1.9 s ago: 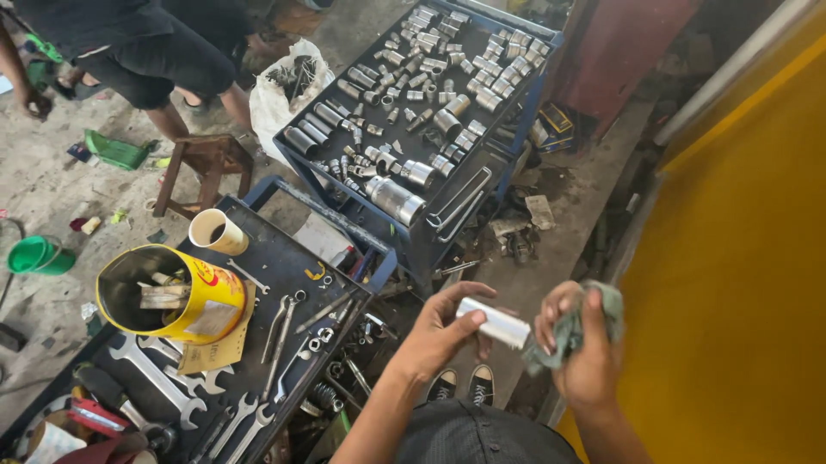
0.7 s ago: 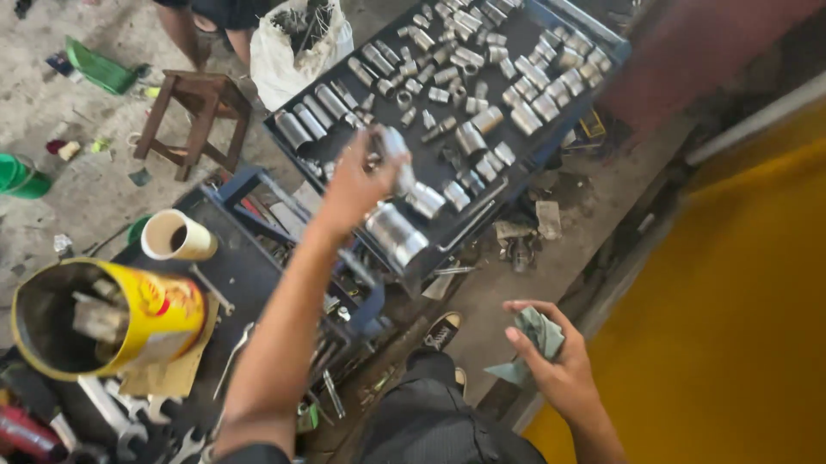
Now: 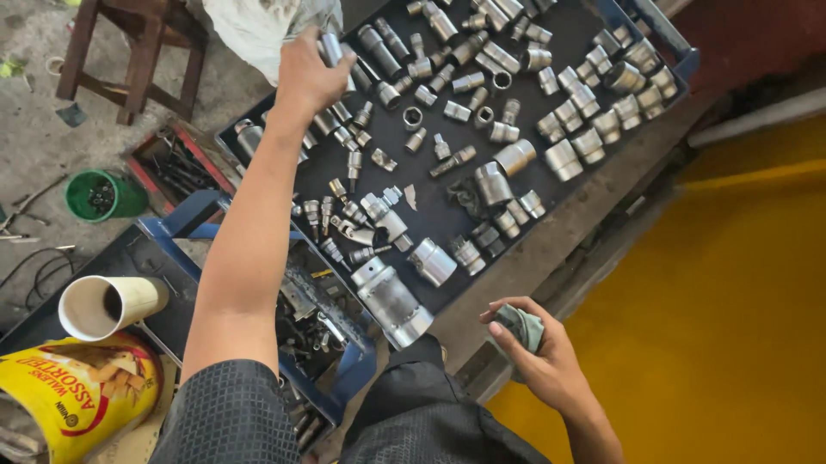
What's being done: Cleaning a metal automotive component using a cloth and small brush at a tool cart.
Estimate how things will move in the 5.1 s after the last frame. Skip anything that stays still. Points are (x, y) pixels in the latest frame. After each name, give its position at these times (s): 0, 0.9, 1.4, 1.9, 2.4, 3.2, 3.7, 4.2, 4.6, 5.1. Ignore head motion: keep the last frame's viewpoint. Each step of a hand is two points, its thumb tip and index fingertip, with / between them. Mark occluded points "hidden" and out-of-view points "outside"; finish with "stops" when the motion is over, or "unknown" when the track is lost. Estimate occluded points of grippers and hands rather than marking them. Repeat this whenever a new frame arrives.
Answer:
green-grey cloth: (519, 330) (532, 326) (538, 339) (542, 346) (545, 350) (511, 325) (468, 299) (472, 294) (488, 298) (517, 315)
wide shiny chrome deep socket: (333, 54) (329, 79) (327, 91) (334, 87) (335, 62) (337, 49) (338, 40) (336, 41) (333, 40) hidden
left hand: (350, 52)/(325, 41) (347, 72)/(322, 75) (323, 48)/(313, 48) (347, 112)/(324, 58) (341, 74)/(323, 32) (366, 94)/(367, 58) (354, 74)/(360, 45) (347, 76)/(355, 51) (355, 61)/(345, 47) (362, 57)/(347, 28)
right hand: (494, 328)/(492, 313) (505, 320)/(501, 307) (515, 327)/(510, 315) (517, 335)/(513, 321) (520, 338)/(516, 326) (488, 318)/(484, 305) (445, 293)/(443, 282) (448, 287)/(447, 276) (465, 292)/(461, 279) (495, 305)/(492, 293)

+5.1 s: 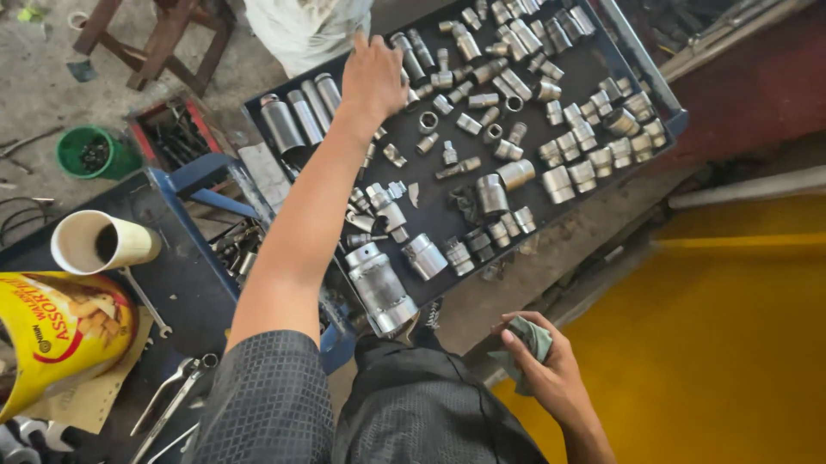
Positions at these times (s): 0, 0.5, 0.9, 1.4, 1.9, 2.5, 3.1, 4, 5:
green-grey cloth: (527, 347) (526, 355) (527, 364) (560, 331) (583, 394) (584, 401) (551, 364) (655, 401) hidden
slim steel deep socket: (392, 68) (389, 64) (387, 60) (559, 319) (644, 388) (571, 373) (546, 362) (595, 396) (613, 448)
left hand: (403, 82)/(393, 54) (398, 63)/(402, 62) (394, 58)/(393, 51) (535, 352)/(558, 334) (582, 416)/(599, 393) (560, 366)/(573, 373) (556, 377)/(542, 322) (579, 416)/(567, 411) (608, 440)/(626, 442)
right hand: (507, 335)/(503, 323) (509, 342)/(506, 329) (535, 332)/(518, 327) (577, 301)/(546, 290) (671, 390)/(645, 379) (595, 379)/(582, 350) (565, 382)/(542, 341) (648, 367)/(626, 378) unknown

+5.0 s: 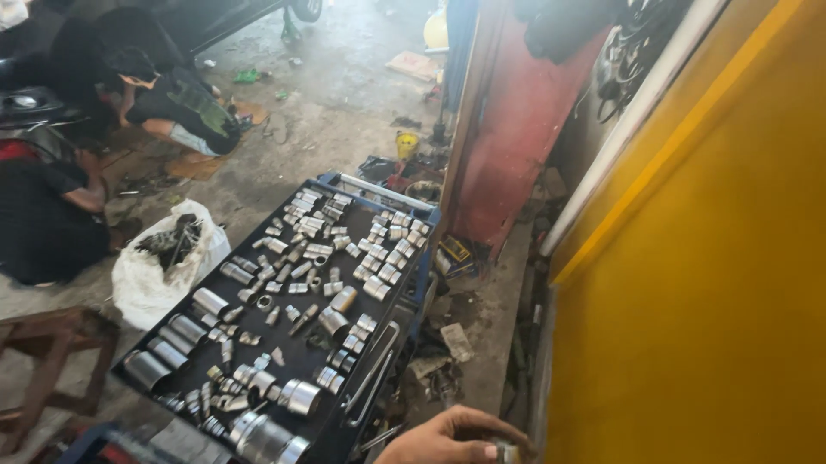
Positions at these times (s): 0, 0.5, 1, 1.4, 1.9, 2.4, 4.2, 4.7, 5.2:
green-grey cloth: hidden hidden (499, 438) (493, 412) (490, 418) (520, 401) hidden hidden hidden
slim steel deep socket: (498, 452) (485, 440) (478, 433) (479, 411) (467, 404) (492, 399) hidden hidden hidden
left hand: (493, 449)/(517, 442) (484, 421)/(491, 426) (490, 412)/(490, 413) (482, 390)/(485, 387) (468, 379)/(457, 384) (483, 402)/(483, 398) unknown

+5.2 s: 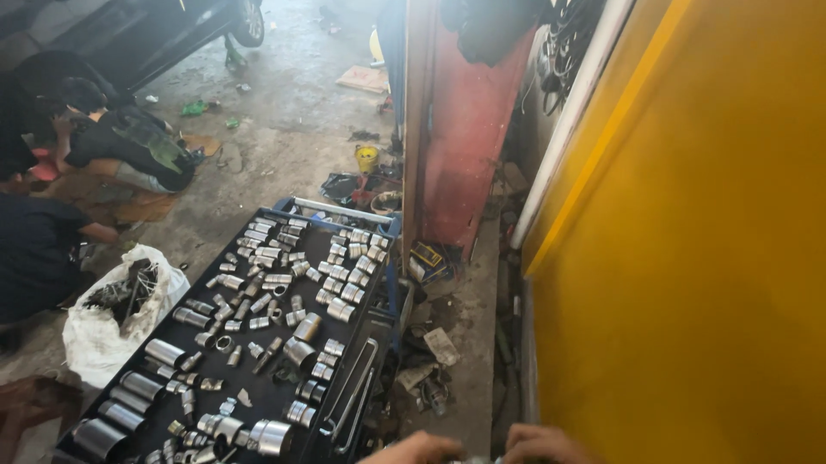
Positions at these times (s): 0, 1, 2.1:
right hand: (522, 461)/(511, 462) (506, 447)/(488, 429) (526, 432)/(516, 402)

